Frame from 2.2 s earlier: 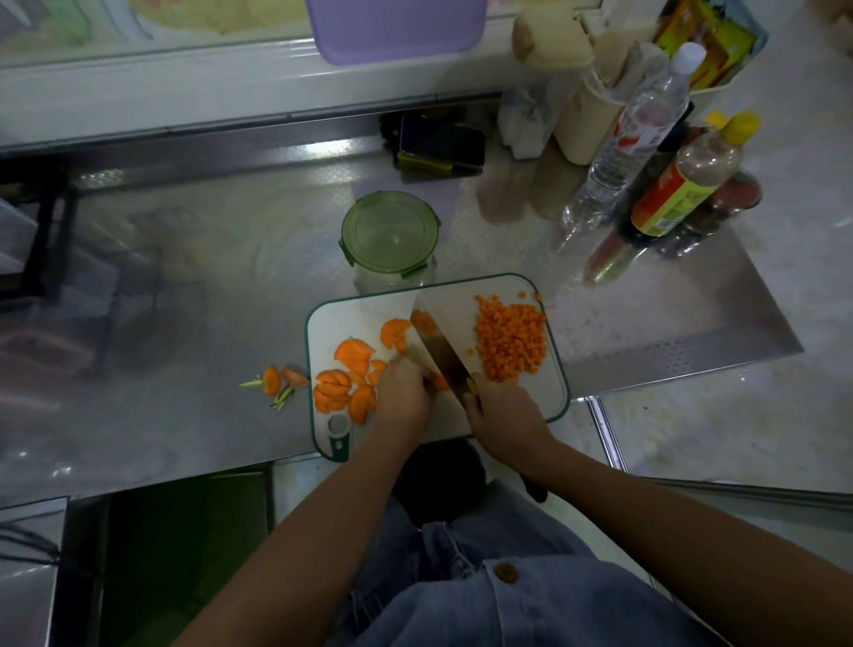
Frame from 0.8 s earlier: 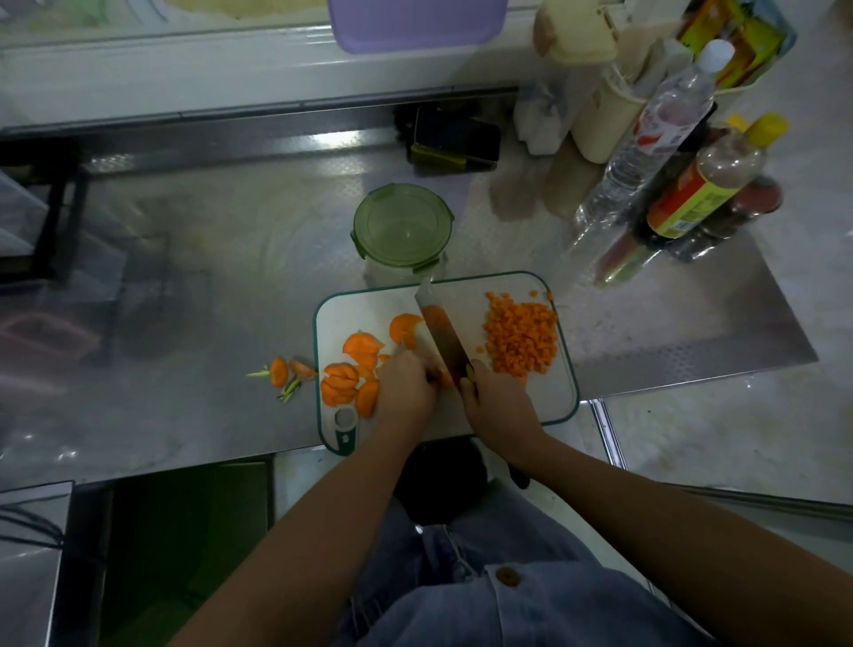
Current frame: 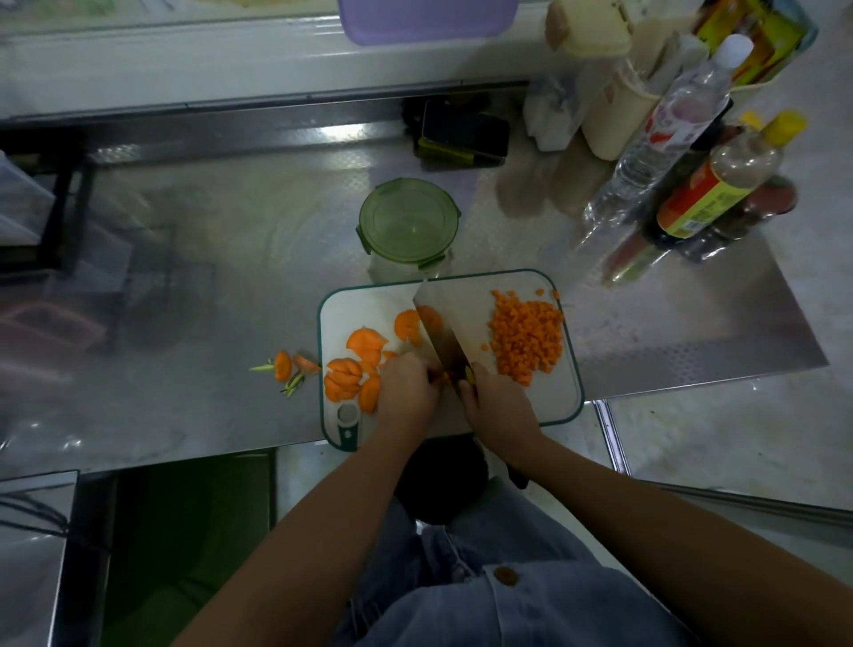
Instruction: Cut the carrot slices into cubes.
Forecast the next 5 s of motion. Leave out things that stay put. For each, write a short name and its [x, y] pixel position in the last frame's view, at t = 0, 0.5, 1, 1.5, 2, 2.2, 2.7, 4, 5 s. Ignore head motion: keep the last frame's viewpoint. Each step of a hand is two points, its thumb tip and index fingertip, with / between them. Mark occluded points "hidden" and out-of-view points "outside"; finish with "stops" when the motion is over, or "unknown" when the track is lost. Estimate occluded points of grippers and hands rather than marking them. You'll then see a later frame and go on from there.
cleaver with black handle: [450, 355] [451, 362] [448, 360] [468, 358] [490, 346] [466, 358] [484, 344] [468, 339] [467, 338]
bunch of carrot sticks: [444, 379] [439, 379] [438, 378] [453, 375] [470, 373] hidden hidden hidden hidden
left hand: [436, 374]/[441, 379] [429, 375]/[440, 379] [429, 376]/[434, 380] [436, 380]/[435, 386] [452, 368]/[455, 354] [429, 366]/[431, 359] [424, 360]/[422, 344] [346, 352]/[346, 336] [365, 352]/[376, 326]
right hand: [461, 377]/[465, 376] [462, 386]/[465, 385] [458, 382]/[461, 379] [480, 383]/[483, 383] [496, 373]/[501, 389] [472, 381]/[477, 394] [490, 368]/[497, 381] [468, 357]/[462, 373] [460, 350]/[457, 357]

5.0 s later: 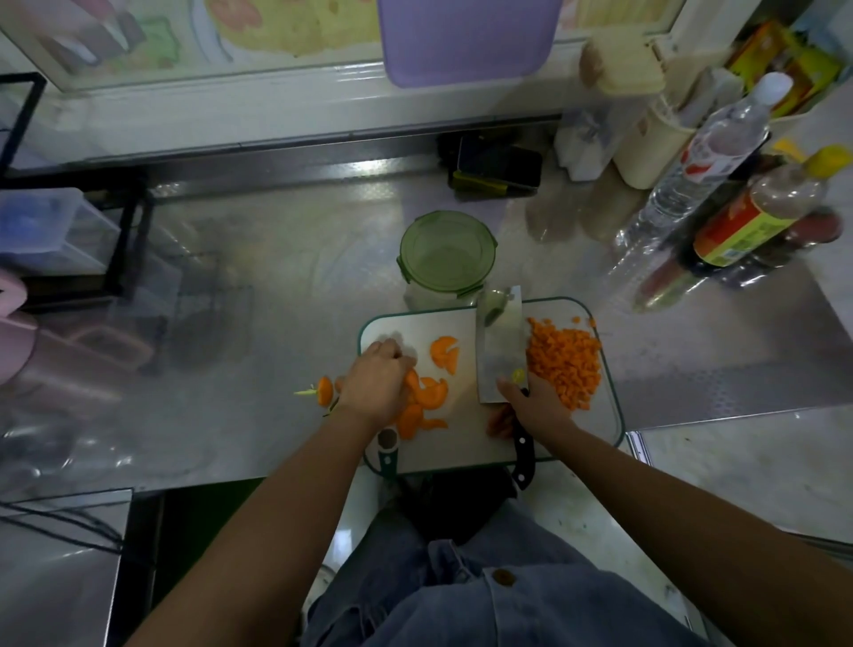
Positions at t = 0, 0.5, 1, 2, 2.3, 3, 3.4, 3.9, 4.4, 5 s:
cleaver with black handle: [504, 365] [504, 365] [529, 379] [534, 387] [527, 386] [528, 387] [532, 386] [521, 391] [527, 380] [514, 391]
large carrot slice: [408, 378] [410, 371] [498, 393] [497, 396] [497, 396] [497, 396] [498, 396] stops
half-moon carrot slice: [432, 392] [432, 392] hidden hidden hidden hidden [498, 395] stops
left hand: [404, 379]/[414, 352] [399, 369]/[400, 362] [500, 394]/[491, 402] [477, 383]/[468, 405] [447, 380]/[436, 378] [442, 365]/[437, 373] [499, 396]/[495, 396] [498, 394]/[488, 399] [499, 386]/[487, 397] [498, 392]/[481, 394]
right hand: [497, 378]/[494, 384] [499, 379]/[493, 387] [537, 405]/[544, 417] [538, 410]/[544, 423] [535, 410]/[542, 426] [536, 411]/[543, 427] [538, 411]/[548, 425] [531, 418]/[537, 421] [540, 405]/[544, 413] [535, 424]/[535, 431]

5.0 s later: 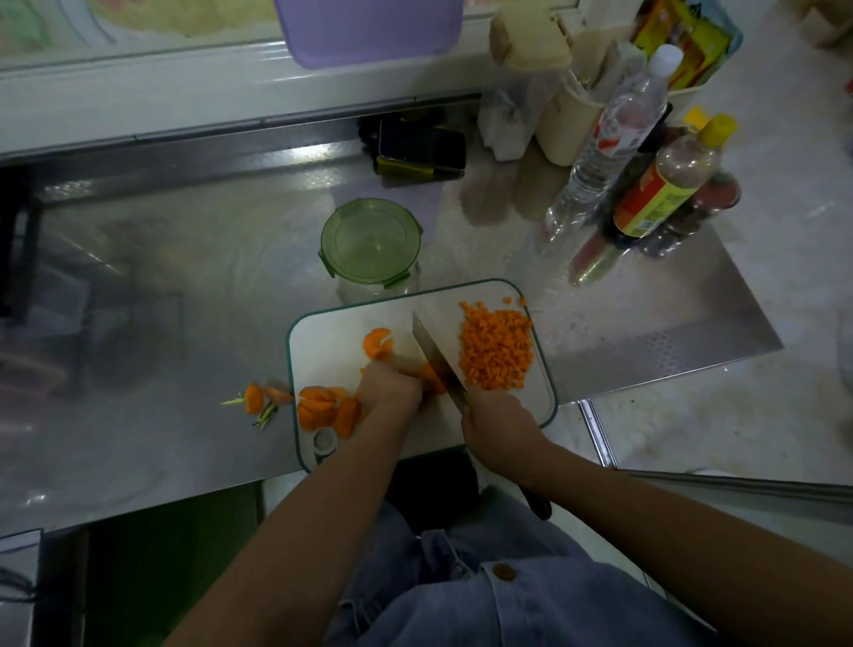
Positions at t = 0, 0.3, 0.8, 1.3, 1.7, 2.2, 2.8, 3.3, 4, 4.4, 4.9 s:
cleaver with black handle: [448, 378] [444, 375] [448, 371] [443, 376] [438, 373] [477, 342] [481, 354] [459, 365] [454, 363] [448, 364] [451, 354]
left hand: [435, 379]/[417, 384] [430, 379]/[415, 382] [437, 376]/[417, 380] [433, 377]/[411, 381] [432, 378]/[412, 382] [418, 371]/[412, 384] [429, 366]/[433, 358] [427, 377]/[428, 369] [417, 377]/[425, 367] [419, 375]/[426, 371] [418, 382]/[423, 381]
right hand: [470, 408]/[471, 415] [467, 410]/[465, 412] [464, 400]/[470, 405] [461, 405]/[466, 416] [457, 403]/[458, 403] [483, 366]/[491, 382] [488, 376]/[496, 391] [474, 388]/[480, 396] [467, 386]/[473, 395] [462, 393]/[467, 403] [464, 377]/[470, 384]

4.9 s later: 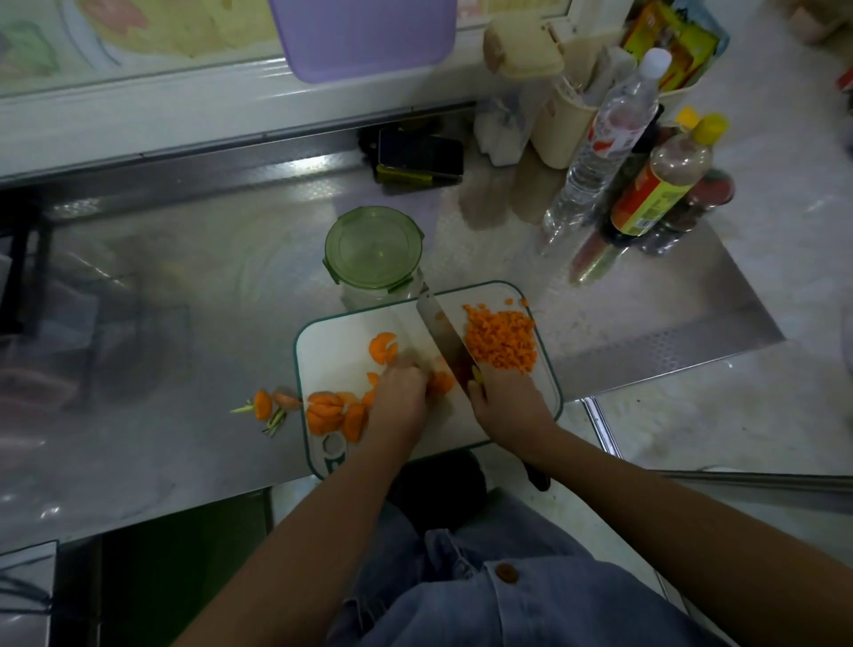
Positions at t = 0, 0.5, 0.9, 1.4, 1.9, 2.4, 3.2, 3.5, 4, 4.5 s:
cleaver with black handle: [456, 355] [450, 366] [447, 351] [440, 368] [443, 364] [435, 369] [432, 374] [431, 364] [428, 375] [428, 364]
large carrot slice: [441, 383] [437, 386] [437, 385] [433, 389] [433, 390] [430, 390] [423, 392] stops
left hand: [423, 384]/[428, 383] [420, 380]/[430, 376] [415, 383]/[426, 381] [419, 382]/[428, 381] [410, 384]/[421, 377] [420, 379]/[428, 375] [411, 390]/[415, 392] stops
right hand: [469, 377]/[475, 384] [464, 392]/[466, 402] [461, 375]/[467, 383] [456, 394]/[456, 390] [456, 384]/[459, 390] [451, 394]/[448, 373] [446, 395]/[449, 394] [442, 386]/[445, 370] [442, 397]/[447, 402] [440, 384]/[442, 359]

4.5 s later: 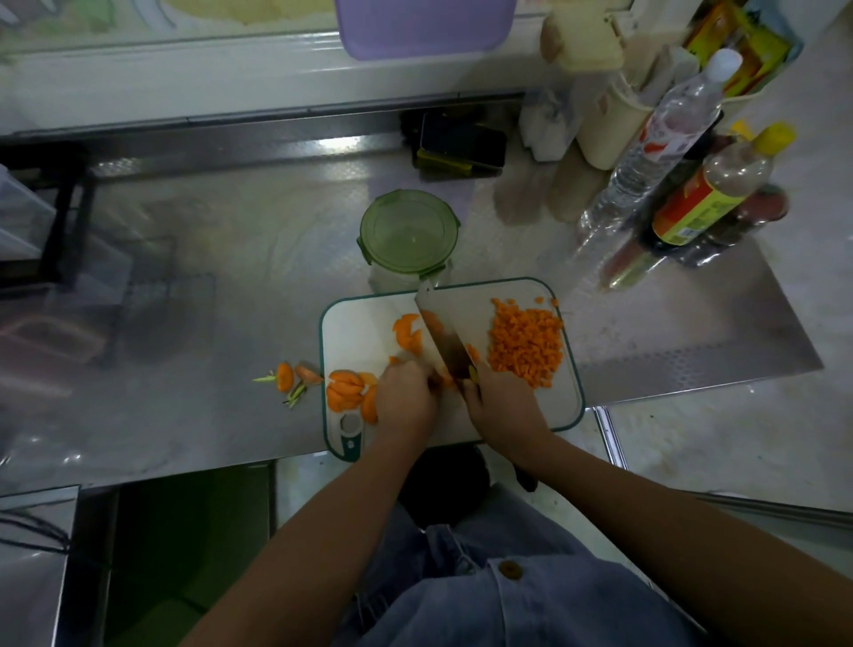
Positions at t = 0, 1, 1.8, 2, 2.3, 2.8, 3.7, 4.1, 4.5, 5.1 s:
cleaver with black handle: [453, 354] [459, 370] [489, 363] [478, 356] [487, 362] [483, 348] [449, 367] [458, 363] [496, 342] [511, 362]
left hand: [432, 379]/[437, 383] [443, 372]/[440, 374] [428, 368]/[423, 350] [424, 366]/[416, 352] [422, 367]/[415, 353] [478, 323]/[490, 351] [430, 346]/[444, 366] [441, 341]/[452, 369] [457, 328]/[474, 350] [405, 384]/[402, 375]
right hand: [464, 375]/[467, 350] [473, 395]/[477, 385] [497, 384]/[509, 403] [483, 380]/[490, 398] [493, 385]/[504, 406] [492, 386]/[496, 366] [486, 379]/[474, 362] [508, 370]/[501, 377] [515, 380]/[513, 368] [528, 390]/[535, 403]

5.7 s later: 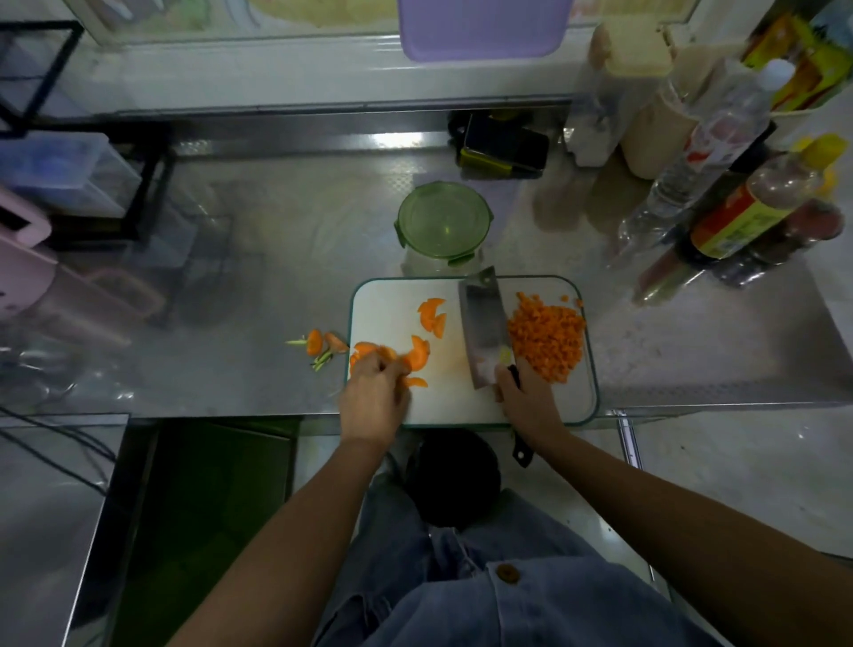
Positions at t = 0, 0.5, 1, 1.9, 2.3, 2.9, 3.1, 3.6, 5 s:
cleaver with black handle: [489, 347] [487, 346] [486, 346] [515, 339] [500, 347] [497, 345] [492, 346] [501, 336] [492, 326]
thin carrot strip: [416, 383] [417, 380] [421, 381] [488, 363] [485, 363] [480, 366] hidden hidden hidden
left hand: [401, 387]/[404, 368] [413, 386]/[405, 384] [398, 413]/[403, 393] [489, 360]/[477, 360] [478, 361]/[476, 360] [478, 359]/[468, 359] [476, 358]/[468, 363] [466, 357]/[469, 356] [442, 320]/[435, 324]
right hand: [499, 367]/[498, 388] [498, 372]/[495, 386] [498, 372]/[498, 387] [529, 370]/[535, 381] [513, 377]/[517, 373] [510, 375]/[513, 369] [506, 379]/[506, 372] [510, 368]/[513, 376] [499, 351]/[496, 354]

